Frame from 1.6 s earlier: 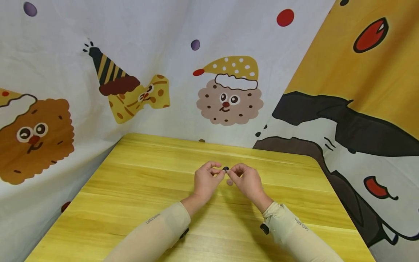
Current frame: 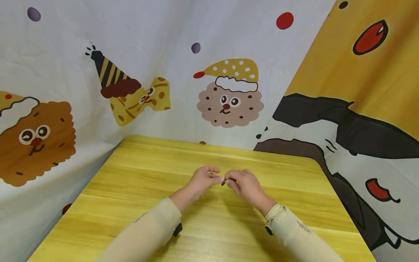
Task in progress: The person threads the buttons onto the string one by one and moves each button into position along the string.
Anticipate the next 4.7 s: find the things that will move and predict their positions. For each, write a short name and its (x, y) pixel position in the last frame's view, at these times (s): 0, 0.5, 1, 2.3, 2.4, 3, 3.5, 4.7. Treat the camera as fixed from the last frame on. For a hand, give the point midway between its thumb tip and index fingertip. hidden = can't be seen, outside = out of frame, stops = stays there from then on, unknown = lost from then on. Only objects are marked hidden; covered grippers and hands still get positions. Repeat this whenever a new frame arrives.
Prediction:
black button: (223, 183) (223, 184) (223, 184) (227, 180) (227, 179) (240, 179) (244, 184) (254, 181)
thin string: (225, 180) (223, 179) (223, 177) (223, 177) (224, 177) (227, 172) (228, 174) (237, 180)
left hand: (224, 176) (224, 178) (224, 176) (220, 174) (222, 175) (215, 168) (214, 166) (224, 173)
right hand: (226, 183) (225, 183) (225, 181) (226, 181) (226, 181) (239, 181) (243, 186) (252, 179)

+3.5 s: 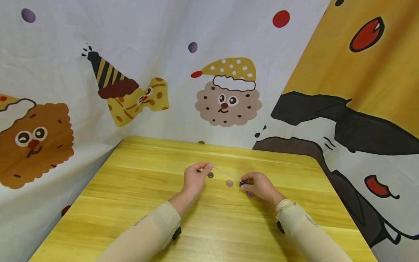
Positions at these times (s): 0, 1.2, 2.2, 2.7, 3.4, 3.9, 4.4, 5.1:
black button: (243, 183) (253, 180) hidden hidden hidden hidden hidden hidden
pinkish button: (229, 183) (229, 183) (229, 183) (229, 183) (229, 183) (230, 183) (221, 174) (217, 169)
thin string: (227, 173) (236, 179) (228, 173) (233, 174) (236, 173) (237, 174) (235, 172) (224, 170)
left hand: (213, 166) (223, 172) (228, 174) (230, 178) (229, 184) (233, 186) (224, 174) (217, 167)
right hand: (243, 185) (252, 177) (230, 176) (234, 174) (239, 174) (240, 175) (237, 173) (226, 172)

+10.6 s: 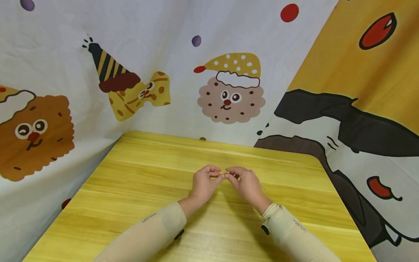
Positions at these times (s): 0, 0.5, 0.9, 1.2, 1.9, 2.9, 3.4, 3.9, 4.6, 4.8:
pinkish button: (225, 175) (224, 179) (224, 180) (225, 179) (227, 182) (228, 183) (244, 180) (253, 179) hidden hidden
thin string: (227, 174) (225, 177) (224, 177) (224, 177) (225, 179) (227, 180) (233, 177) (236, 171) (220, 169) (222, 171)
left hand: (225, 174) (224, 175) (223, 176) (223, 175) (223, 175) (226, 177) (222, 172) (219, 164) (216, 166) (215, 167)
right hand: (227, 175) (225, 181) (224, 180) (225, 178) (224, 187) (226, 190) (243, 182) (253, 180) (219, 171) (224, 174)

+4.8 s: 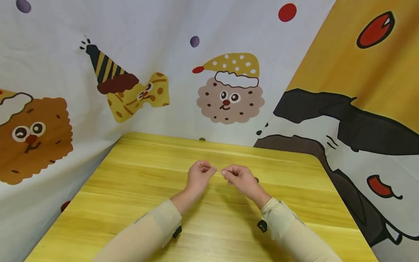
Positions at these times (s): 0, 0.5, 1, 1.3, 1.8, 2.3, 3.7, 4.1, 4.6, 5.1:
dark brown button: hidden (211, 172) (211, 172) (212, 173) (219, 174) (225, 172) (227, 173) (226, 173) (228, 175) (226, 178)
thin string: (221, 171) (225, 172) (227, 173) (229, 175) (228, 175) (229, 173) (229, 175) stops
left hand: (214, 168) (212, 167) (211, 173) (214, 174) (219, 174) (223, 172) (226, 174) stops
right hand: (223, 174) (228, 175) (231, 175) (233, 177) (231, 177) (232, 176) (229, 179) (229, 179) (231, 177) (229, 180)

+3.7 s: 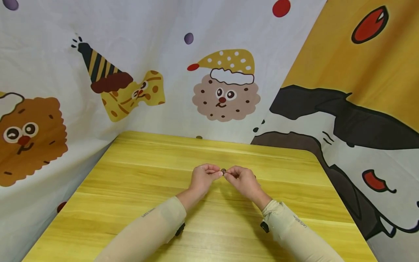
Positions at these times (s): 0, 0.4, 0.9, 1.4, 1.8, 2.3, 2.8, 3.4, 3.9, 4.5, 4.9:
dark brown button: (223, 171) (223, 171) (224, 173) (223, 176) (222, 178) (223, 178) (223, 177) (244, 177) (249, 177) stops
left hand: (222, 172) (222, 171) (223, 173) (223, 172) (223, 174) (225, 175) (223, 170) (216, 165) (214, 162) (220, 165) (226, 168)
right hand: (226, 176) (225, 176) (227, 174) (225, 177) (224, 178) (224, 178) (222, 178) (242, 179) (250, 178) (222, 167) (233, 171)

